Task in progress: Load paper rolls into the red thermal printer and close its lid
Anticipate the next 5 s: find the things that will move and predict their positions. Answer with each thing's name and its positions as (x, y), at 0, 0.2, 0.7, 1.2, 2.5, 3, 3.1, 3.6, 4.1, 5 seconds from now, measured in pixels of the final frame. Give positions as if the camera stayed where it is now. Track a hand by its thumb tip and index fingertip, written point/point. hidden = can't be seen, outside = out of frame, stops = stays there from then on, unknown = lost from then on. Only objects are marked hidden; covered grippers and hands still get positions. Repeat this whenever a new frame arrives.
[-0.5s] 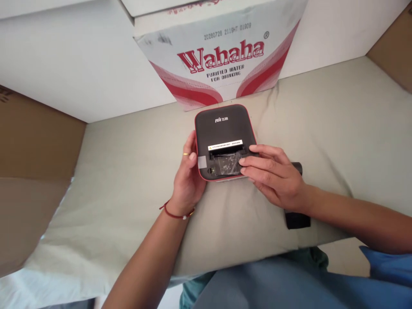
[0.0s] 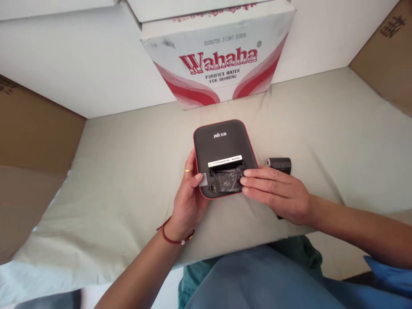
red and black thermal printer: (225, 158) (228, 157) (227, 159) (228, 154) (230, 151) (228, 152) (226, 152) (222, 151) (221, 151) (225, 155)
black paper roll with white core: hidden hidden (228, 156) (228, 156) (298, 163) (295, 165) stops
black paper roll with white core: (279, 165) (279, 165) (279, 165) (279, 165) (279, 165) (312, 202) (281, 180) (230, 146) (224, 148) hidden
left hand: (201, 165)/(201, 144) (205, 171)/(203, 145) (210, 173)/(190, 139) (230, 193)/(244, 183) (226, 195)/(234, 199) (223, 198)/(232, 200) (223, 200)/(230, 201) (229, 207)/(239, 202) (229, 202)/(239, 190) (220, 202)/(227, 185)
right hand: (261, 191)/(240, 188) (250, 204)/(237, 189) (243, 197)/(230, 188) (248, 163)/(233, 155) (289, 156)/(282, 154) (312, 201)/(288, 190) (291, 186)/(272, 174) (234, 145)/(229, 142) (228, 148)/(223, 142) (260, 154)/(243, 156)

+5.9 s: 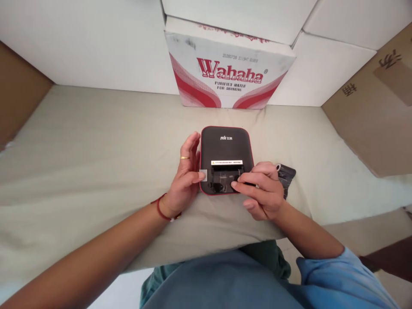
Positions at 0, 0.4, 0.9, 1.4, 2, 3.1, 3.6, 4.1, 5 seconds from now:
red and black thermal printer: (226, 160) (226, 156) (226, 154) (228, 154) (228, 153) (221, 155) stops
black paper roll with white core: (286, 173) (286, 173) (286, 173) (286, 173) (279, 178) (257, 174) (227, 149) (224, 147) (224, 151)
black paper roll with white core: hidden (223, 153) (225, 152) (227, 151) (249, 199) stops
left hand: (204, 174)/(199, 134) (207, 171)/(199, 133) (208, 173)/(203, 138) (209, 170)/(204, 139) (207, 170)/(204, 139) (198, 182)/(202, 156) (219, 198)/(225, 179) (220, 194)/(231, 186) (219, 195)/(229, 186)
right hand: (238, 206)/(226, 188) (240, 207)/(226, 195) (234, 147)/(231, 149) (231, 154)/(228, 150) (267, 167)/(264, 164) (258, 177)/(253, 162) (229, 148)/(221, 144) (231, 147)/(225, 142) (226, 146)/(224, 144)

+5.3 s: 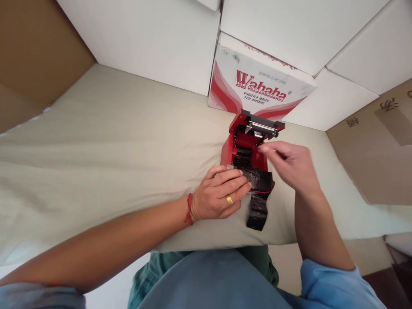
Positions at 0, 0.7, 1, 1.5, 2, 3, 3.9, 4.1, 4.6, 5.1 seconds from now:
black paper roll with white core: (243, 154) (243, 154) hidden hidden hidden (245, 158) (287, 187) (286, 190) stops
black paper roll with white core: (259, 199) (259, 199) (259, 199) (259, 199) (259, 199) (259, 199) (259, 199) (270, 189) (303, 194) (245, 151)
left hand: (240, 193)/(252, 188) (242, 195)/(254, 190) (239, 196)/(253, 183) (222, 167)/(241, 161) (225, 164)/(224, 130) (231, 169)/(232, 136) (231, 169)/(231, 136) (231, 167)/(231, 136) (231, 164)/(231, 137) (240, 200)/(251, 177)
right hand: (259, 150)/(254, 155) (290, 152)/(272, 145) (274, 168)/(262, 163) (277, 168)/(260, 165) (268, 200)/(252, 186) (250, 159)/(245, 157) (285, 182)/(280, 178) (267, 182)/(261, 177) (304, 200)/(292, 185) (250, 153)/(244, 147)

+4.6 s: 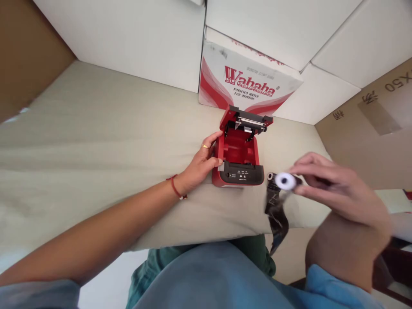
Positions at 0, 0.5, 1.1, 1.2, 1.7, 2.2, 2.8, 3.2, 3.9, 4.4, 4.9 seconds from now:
black paper roll with white core: (288, 181) (236, 146) (235, 150) (235, 150) hidden hidden hidden hidden (236, 152) (247, 148) (246, 195)
left hand: (222, 160)/(222, 133) (232, 193)/(241, 170) (233, 191)/(248, 183) (233, 190)/(249, 183) (232, 187)/(249, 182) (215, 164)/(231, 151) (220, 165)/(220, 136) (222, 167)/(215, 126) (222, 164)/(220, 131) stops
right hand: (291, 188)/(280, 175) (241, 148)/(236, 142) (249, 139)/(245, 137) (274, 122)/(268, 117) (273, 145)/(254, 142) (266, 161)/(245, 156) (254, 192)/(237, 179) (258, 191)/(243, 179) (242, 149)/(237, 149) (248, 156)/(245, 149) (247, 200)/(241, 193)

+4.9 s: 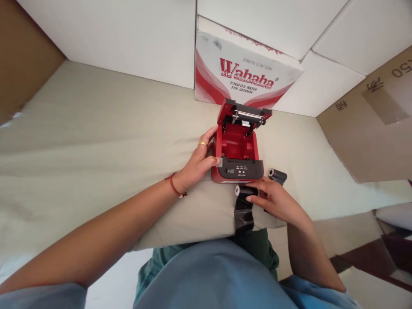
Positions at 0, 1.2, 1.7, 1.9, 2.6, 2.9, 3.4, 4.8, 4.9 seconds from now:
black paper roll with white core: (277, 176) (262, 165) (234, 144) (234, 144) (236, 145) (235, 144) (233, 145) hidden hidden
left hand: (220, 161)/(218, 127) (220, 161)/(220, 127) (221, 162)/(221, 128) (221, 162)/(221, 127) (229, 184)/(239, 162) (234, 187)/(252, 179) (234, 186)/(249, 175) (218, 170)/(231, 150) (212, 161)/(228, 147)
right hand: (247, 197)/(242, 190) (267, 172)/(257, 160) (240, 146)/(235, 140) (239, 145)/(234, 141) (252, 182)/(242, 177) (246, 150)/(237, 150) (243, 148)/(233, 151) (266, 154)/(250, 152) (265, 155)/(250, 152)

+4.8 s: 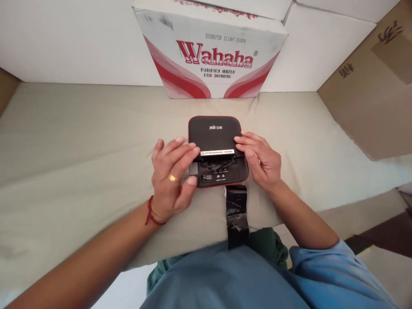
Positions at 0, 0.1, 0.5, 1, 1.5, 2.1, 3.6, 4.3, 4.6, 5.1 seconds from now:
black paper roll with white core: hidden hidden hidden hidden (215, 149) (220, 147) (253, 182) stops
black paper roll with white core: (236, 192) (236, 192) (236, 192) (236, 192) (236, 192) (236, 192) (239, 198) (221, 138) (221, 136) (218, 140)
left hand: (192, 178)/(202, 154) (185, 169)/(201, 150) (192, 167)/(203, 156) (196, 162)/(182, 121) (200, 168)/(189, 125) (203, 164)/(196, 125) (200, 164)/(196, 124) (202, 162)/(198, 124) (203, 163)/(198, 124) (201, 161)/(196, 127)
right hand: (248, 151)/(231, 150) (247, 152)/(231, 151) (246, 161)/(225, 153) (246, 188)/(227, 181) (244, 163)/(233, 170) (226, 147)/(223, 144) (239, 203)/(234, 196) (225, 140)/(222, 133) (223, 138)/(222, 131) (217, 143)/(215, 133)

